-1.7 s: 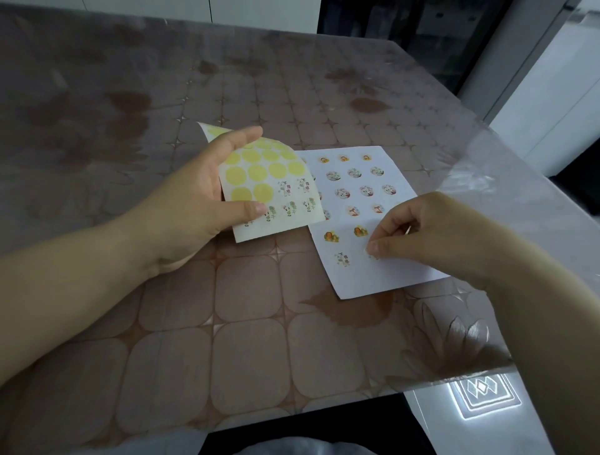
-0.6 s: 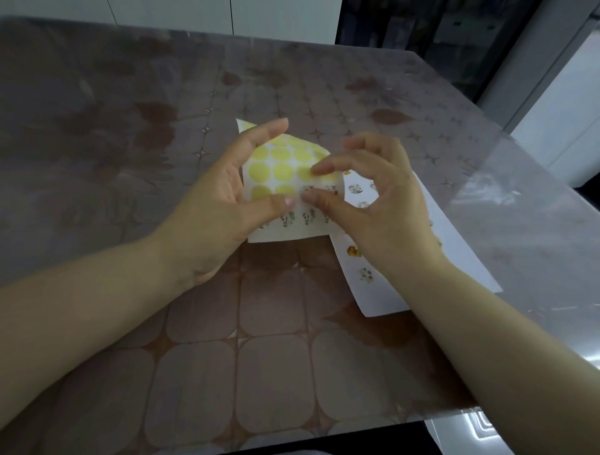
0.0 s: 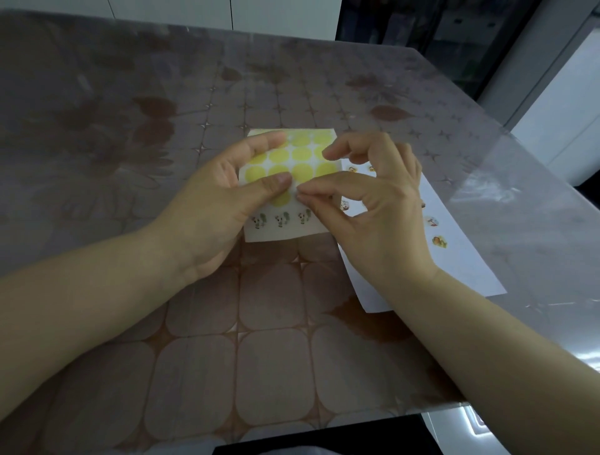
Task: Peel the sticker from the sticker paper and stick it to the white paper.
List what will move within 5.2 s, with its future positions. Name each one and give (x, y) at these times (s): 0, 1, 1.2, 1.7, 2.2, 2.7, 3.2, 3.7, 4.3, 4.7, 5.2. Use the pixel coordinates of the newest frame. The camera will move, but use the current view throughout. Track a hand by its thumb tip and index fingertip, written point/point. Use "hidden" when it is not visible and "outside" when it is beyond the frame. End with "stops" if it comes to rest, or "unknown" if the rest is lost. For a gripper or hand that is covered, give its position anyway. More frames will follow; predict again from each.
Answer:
sticker sheet with yellow circles: (292, 182) (287, 185) (290, 182) (285, 184) (278, 172) (283, 178) (280, 173) (283, 175) (284, 172) (281, 181) (287, 195)
round pink cartoon sticker: (303, 192) (301, 195) (300, 196) (301, 188) (301, 182) (299, 187) (301, 185) (302, 188) (303, 189) (301, 192) (308, 221)
round green cartoon sticker: (259, 221) (257, 222) (255, 223) (258, 219) (260, 219) (257, 222) (259, 221) (261, 223) (261, 224) (259, 224) (255, 237)
round green cartoon sticker: (282, 220) (280, 220) (279, 220) (280, 216) (284, 215) (280, 218) (283, 216) (284, 218) (285, 219) (282, 219) (279, 239)
left hand: (291, 179)/(296, 133) (303, 178)/(294, 138) (292, 181)/(293, 139) (302, 190)/(284, 127) (302, 174)/(283, 117) (291, 178)/(280, 124) (287, 174)/(276, 122) (297, 172)/(279, 121) (292, 177)/(281, 120) (291, 180)/(279, 125) (305, 210)/(300, 151)
right hand: (302, 184)/(301, 181) (302, 183)/(305, 181) (302, 184)/(301, 191) (304, 186)/(305, 169) (306, 175)/(303, 166) (305, 177)/(298, 170) (306, 180)/(300, 164) (306, 182)/(297, 170) (306, 183)/(301, 175) (307, 185)/(294, 175) (314, 235)/(301, 211)

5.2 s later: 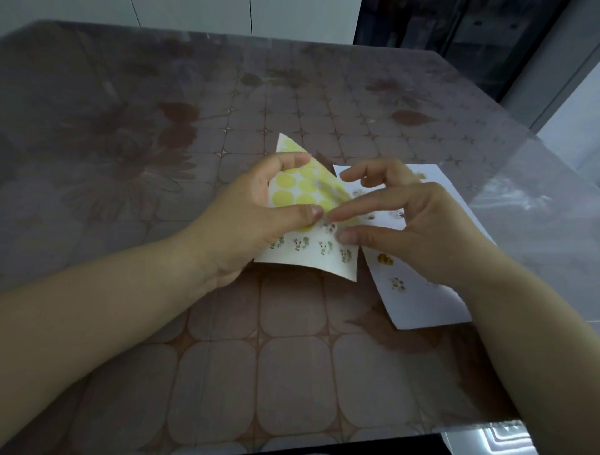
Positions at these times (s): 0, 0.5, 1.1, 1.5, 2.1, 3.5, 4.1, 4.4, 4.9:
sticker sheet with yellow circles: (309, 200) (311, 206) (309, 214) (308, 211) (307, 179) (305, 143) (300, 162) (298, 153) (304, 144)
round pink cartoon sticker: (330, 227) (327, 221) (328, 234) (325, 227) (323, 204) (331, 189) (325, 196) (325, 184) (332, 188)
left hand: (327, 216)/(323, 156) (324, 217)/(325, 149) (333, 267)/(333, 152) (335, 261)/(333, 157) (338, 226)/(330, 152) (333, 202)/(343, 150) (318, 209)/(333, 155) (320, 199)/(331, 143) (326, 174)/(339, 137)
right hand: (338, 242)/(325, 217) (326, 222)/(319, 213) (317, 229)/(319, 231) (315, 219)/(315, 222) (322, 206)/(337, 205) (328, 190)/(360, 185) (350, 171)/(341, 168) (326, 188)/(327, 190) (322, 189)/(329, 202)

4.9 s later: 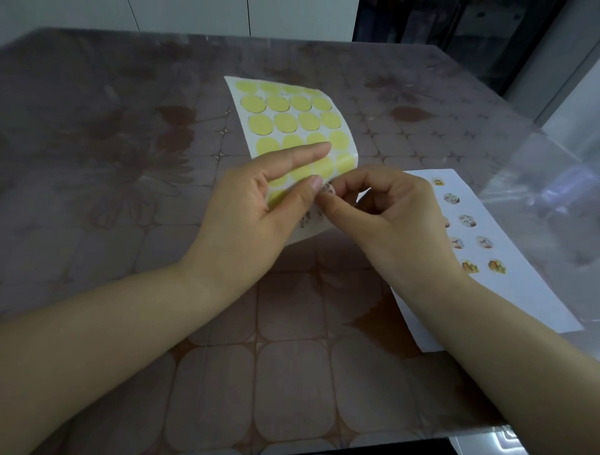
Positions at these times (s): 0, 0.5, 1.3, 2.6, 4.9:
sticker sheet with yellow circles: (298, 145) (299, 141) (298, 141) (282, 142) (283, 144)
round pink cartoon sticker: (327, 190) (325, 192) (329, 195) (515, 254) (490, 298)
round green cartoon sticker: hidden hidden hidden (282, 209) (298, 210)
left hand: (321, 176)/(333, 138) (320, 179)/(330, 134) (316, 176)/(329, 135) (301, 167)/(318, 141) (296, 167)/(298, 145)
right hand: (317, 191)/(325, 204) (312, 193)/(324, 206) (319, 190)/(323, 211) (499, 286)/(515, 242) (464, 290)/(476, 272)

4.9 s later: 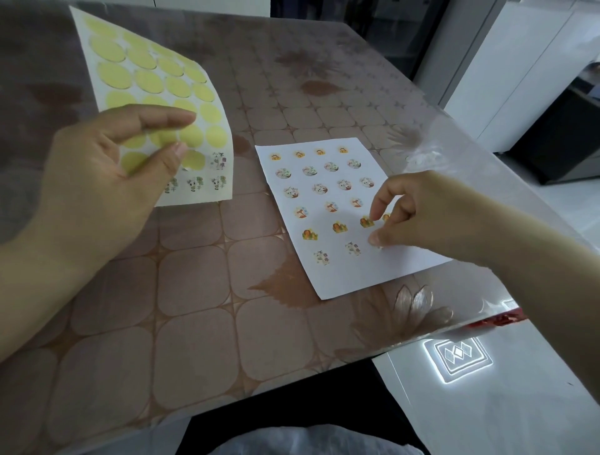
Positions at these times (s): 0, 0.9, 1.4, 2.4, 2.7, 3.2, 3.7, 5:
sticker sheet with yellow circles: (163, 113) (189, 142) (185, 141) (194, 178) (193, 180) (193, 167) (200, 173) (209, 186)
round pink cartoon sticker: (217, 160) (232, 161) (225, 152) (219, 164) (217, 169) (230, 167) (234, 171) (333, 171)
round green cartoon sticker: (171, 186) (161, 197) (161, 197) (158, 208) (155, 206) (170, 210) hidden hidden
round green cartoon sticker: (195, 184) (187, 193) (187, 190) (185, 202) (181, 202) (195, 204) (195, 210) (197, 227)
left hand: (182, 137)/(185, 115) (198, 150)/(211, 123) (200, 147)/(215, 125) (206, 164)/(214, 148) (205, 163)/(210, 151) (226, 171)/(222, 146) (226, 196)/(224, 156) (226, 207)/(234, 168)
right hand: (360, 242)/(368, 224) (331, 219)/(369, 221) (222, 151)/(223, 128) (219, 165)/(219, 150) (221, 170)/(219, 159) (234, 164)/(237, 162) (237, 165)/(241, 164) (337, 177)/(332, 168)

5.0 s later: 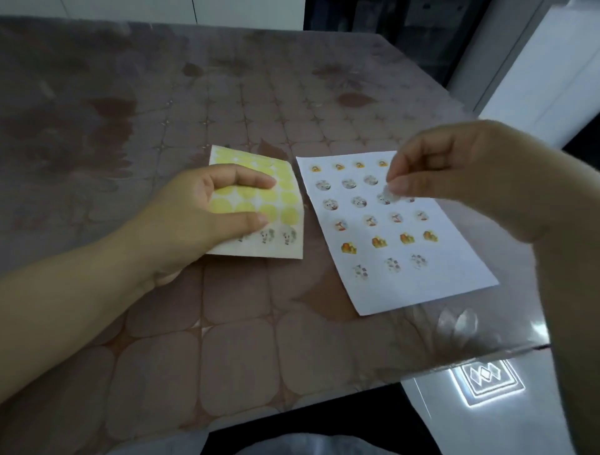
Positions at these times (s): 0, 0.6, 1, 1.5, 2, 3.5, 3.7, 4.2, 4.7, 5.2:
sticker sheet with yellow circles: (256, 199) (252, 187) (253, 186) (262, 184) (244, 165) (248, 169) (242, 170) (244, 178) stops
white paper: (386, 223) (386, 223) (386, 223) (364, 199) (350, 187) stops
round pink cartoon sticker: (392, 265) (392, 265) (392, 265) (374, 238) hidden hidden hidden hidden hidden hidden
round pink cartoon sticker: (390, 192) (456, 255) (405, 217) stops
round green cartoon sticker: hidden hidden (226, 223) (240, 216) (237, 197) (247, 200) (247, 193) (248, 204) (250, 211) (249, 215)
round green cartoon sticker: (243, 237) (244, 222) (246, 219) (263, 209) (261, 187) hidden hidden hidden hidden hidden
left hand: (270, 219)/(280, 182) (263, 203)/(275, 168) (262, 196)/(276, 164) (248, 194)/(270, 132) (240, 163)/(242, 110) (238, 174)/(250, 122) (238, 173)/(250, 122) (267, 230)/(277, 160) (269, 236)/(279, 154) (270, 238)/(271, 151)
right hand: (387, 196)/(379, 185) (436, 256)/(440, 248) (434, 213)/(435, 202) (370, 226)/(358, 170) (231, 204)/(238, 180) (245, 195)/(245, 193) (250, 189)/(256, 186) (249, 200)/(254, 201) (251, 204)/(254, 203) (247, 211)/(251, 207)

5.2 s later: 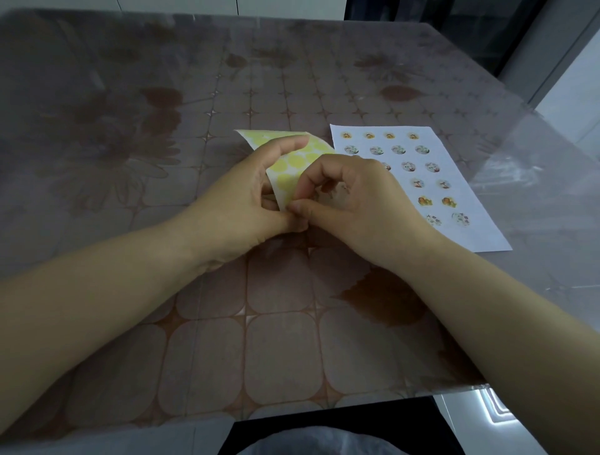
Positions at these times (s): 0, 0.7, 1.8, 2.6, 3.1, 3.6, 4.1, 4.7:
sticker sheet with yellow circles: (291, 166) (310, 163) (305, 163) (301, 161) (298, 158) (284, 161) (289, 163) (303, 169)
round green cartoon sticker: (293, 206) (347, 160) (378, 240) stops
round green cartoon sticker: hidden (310, 182) (311, 182) (317, 181) (313, 177) (303, 183) (311, 186) (418, 233)
left hand: (309, 231)/(316, 142) (300, 199)/(292, 121) (293, 194)/(294, 128) (301, 200)/(311, 120) (301, 168)/(314, 120) (301, 168)/(306, 127) (328, 202)/(305, 124) (325, 216)/(320, 114)
right hand: (289, 203)/(295, 199) (339, 158)/(349, 166) (365, 238)/(375, 228) (309, 174)/(312, 151) (301, 173)/(310, 159) (302, 173)/(300, 170) (309, 188)/(312, 182) (407, 227)/(413, 227)

